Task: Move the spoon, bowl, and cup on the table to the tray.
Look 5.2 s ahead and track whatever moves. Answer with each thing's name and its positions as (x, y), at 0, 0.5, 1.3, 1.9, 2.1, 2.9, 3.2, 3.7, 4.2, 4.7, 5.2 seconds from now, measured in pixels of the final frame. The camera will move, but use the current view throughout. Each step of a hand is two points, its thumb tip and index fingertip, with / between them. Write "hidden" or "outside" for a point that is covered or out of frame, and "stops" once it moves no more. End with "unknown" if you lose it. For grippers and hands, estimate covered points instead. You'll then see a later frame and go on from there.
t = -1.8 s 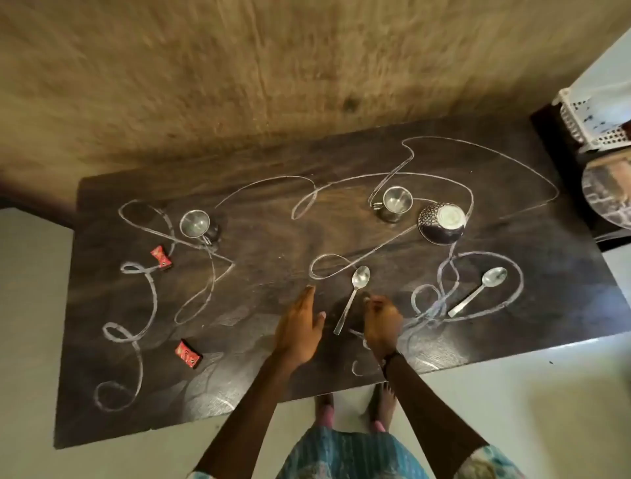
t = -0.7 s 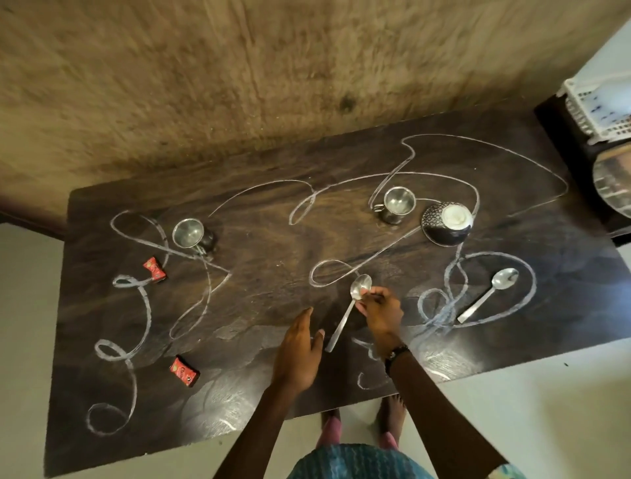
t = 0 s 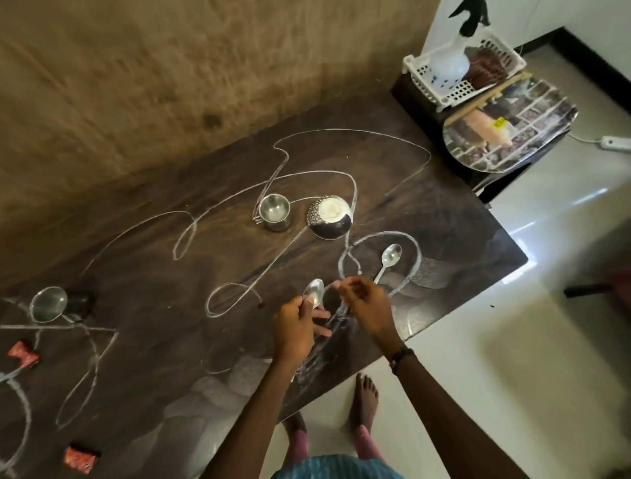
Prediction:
steel spoon: (312, 298) (332, 279) (383, 268) (400, 228) (410, 211) (466, 157) (484, 140) (472, 150) (469, 145) stops
steel spoon: (385, 266) (381, 273) (383, 282) (401, 227) (410, 211) (465, 158) (483, 140) (472, 150) (469, 145) stops
left hand: (308, 297)/(319, 304) (330, 279)/(339, 288) (377, 261)/(389, 263) (394, 226)/(407, 238) (408, 223)/(419, 233) (450, 177)/(462, 188) (473, 154)/(471, 160) (440, 178)/(445, 184) (429, 188)/(438, 192) (388, 202)/(390, 199) (334, 218)/(314, 214)
right hand: (339, 284)/(341, 286) (394, 258)/(397, 261) (395, 261)/(394, 260) (408, 223)/(404, 223) (421, 203)/(415, 205) (457, 172)/(449, 180) (482, 139)/(481, 142) (473, 147)/(475, 150) (468, 141)/(469, 142) (440, 133)/(434, 134) (348, 209)/(346, 197)

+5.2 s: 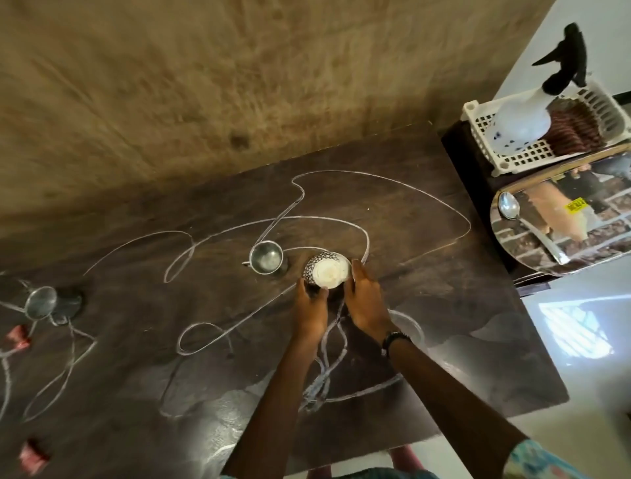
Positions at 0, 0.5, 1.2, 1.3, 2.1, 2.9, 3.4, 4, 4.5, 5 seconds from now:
patterned bowl with white inside: (327, 271) (337, 268) (456, 228) (476, 224) (562, 194) stops
steel cup: (268, 259) (268, 259) (268, 259) (268, 259) (268, 259) (268, 259) (268, 258) (266, 267) (271, 276) (373, 259)
left hand: (325, 287)/(308, 273) (323, 276)/(321, 271) (435, 213)/(450, 211) (461, 206)/(481, 204) (481, 202)/(471, 204) (372, 236)/(373, 227) (248, 267)/(241, 251) (243, 279)/(245, 276) (260, 287)/(256, 283) (359, 266)/(352, 250)
right hand: (348, 276)/(353, 259) (355, 274)/(363, 252) (503, 236)/(493, 221) (517, 238)/(505, 227) (581, 216)/(577, 209) (435, 216)/(429, 201) (296, 272)/(293, 256) (286, 269)/(289, 247) (276, 283)/(285, 263) (386, 264)/(389, 257)

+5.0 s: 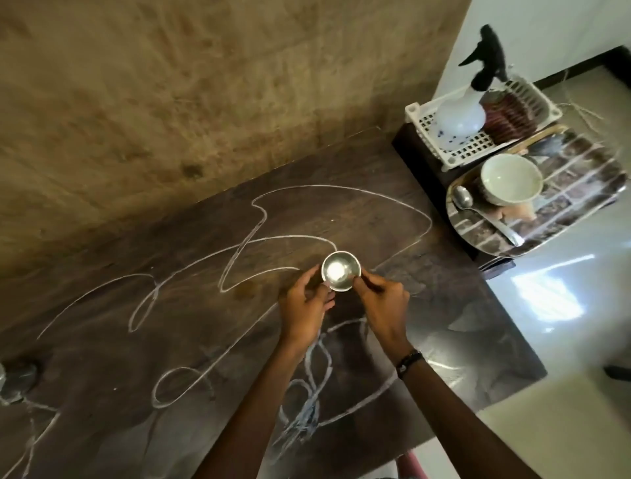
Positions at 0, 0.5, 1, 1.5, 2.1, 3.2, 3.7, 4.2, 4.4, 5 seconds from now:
steel cup: (341, 272) (533, 163) (561, 152) (548, 155) stops
steel cup: (16, 379) (16, 379) (16, 379) (16, 379) (16, 379) (16, 379) (16, 379) outside outside (43, 458)
left hand: (327, 282)/(320, 266) (490, 212)/(463, 185) (495, 203)/(472, 180) (478, 199)/(457, 178) (389, 235)/(369, 209) outside outside outside outside outside
right hand: (354, 275)/(356, 268) (563, 169)/(545, 191) (585, 156)/(583, 172) (594, 145)/(589, 161) (418, 220)/(411, 203) outside/(56, 474) outside (0, 394)/(23, 394) outside/(11, 410) outside/(78, 477)

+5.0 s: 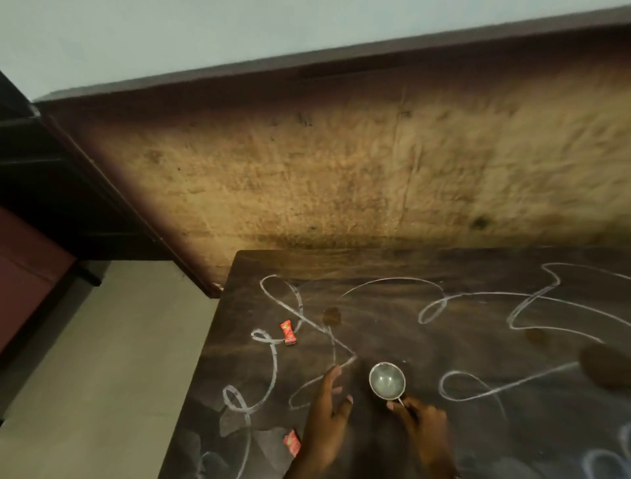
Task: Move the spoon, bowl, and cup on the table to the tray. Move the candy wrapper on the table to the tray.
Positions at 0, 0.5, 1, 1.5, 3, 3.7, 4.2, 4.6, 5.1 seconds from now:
steel cup: (387, 381) (542, 385) outside outside outside stops
left hand: (349, 400)/(341, 366) (504, 402)/(480, 357) outside outside outside outside (507, 402)/(500, 379) (332, 462)/(332, 447) (297, 440)/(288, 443)
right hand: (386, 403)/(396, 415) (547, 415)/(570, 442) outside outside outside outside (545, 370)/(536, 366) (373, 420)/(367, 414) (311, 399)/(311, 396)

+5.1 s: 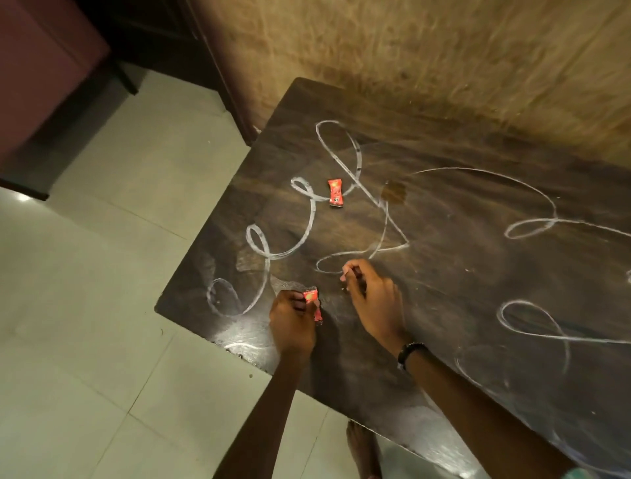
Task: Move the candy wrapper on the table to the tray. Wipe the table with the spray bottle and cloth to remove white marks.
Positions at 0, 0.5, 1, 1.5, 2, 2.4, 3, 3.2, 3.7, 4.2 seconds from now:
red candy wrapper: (314, 304) (307, 307) (336, 322) (606, 373) outside outside outside stops
red candy wrapper: (335, 193) (334, 194) (381, 335) outside outside outside outside outside stops
left hand: (315, 301)/(306, 300) (305, 301)/(296, 290) (340, 332)/(337, 324) (630, 387)/outside outside outside outside outside outside outside
right hand: (348, 267)/(347, 265) (337, 207)/(335, 182) (390, 374)/(374, 351) outside outside outside outside outside outside outside

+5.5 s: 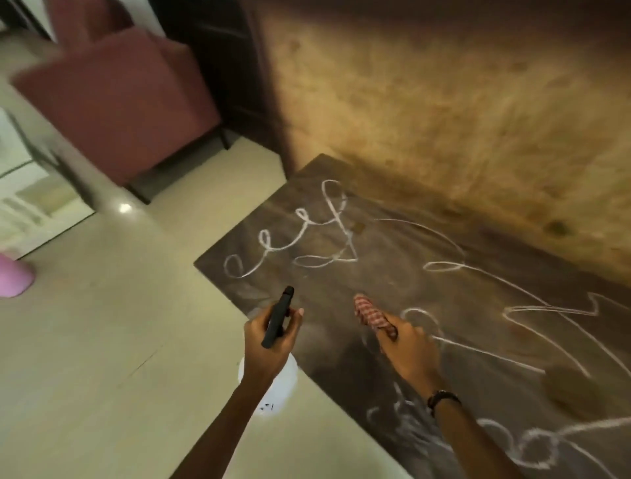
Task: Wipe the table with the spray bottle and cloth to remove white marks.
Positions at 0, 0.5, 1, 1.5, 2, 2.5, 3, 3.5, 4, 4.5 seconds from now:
white spray bottle with black trigger: (270, 365) (203, 349) (181, 334) (164, 319) (154, 301) (150, 288) (163, 275) (192, 274) stops
red checked cloth: (373, 314) (257, 278) (250, 275) (249, 274) (237, 266) (224, 271) (216, 269) (260, 270) (263, 265) (268, 253)
left hand: (301, 311)/(295, 316) (216, 295)/(213, 303) (209, 293)/(205, 292) (201, 284)/(193, 287) (187, 272)/(176, 270) (186, 259)/(177, 258) (199, 246)/(187, 245) (227, 244)/(226, 245) (231, 237)/(227, 239) (224, 233)/(220, 236)
right hand: (378, 325)/(380, 312) (263, 306)/(261, 285) (242, 290)/(251, 271) (235, 284)/(247, 267) (222, 275)/(235, 261) (214, 283)/(215, 268) (207, 278)/(205, 267) (249, 275)/(258, 267) (251, 274)/(257, 262) (256, 262)/(262, 250)

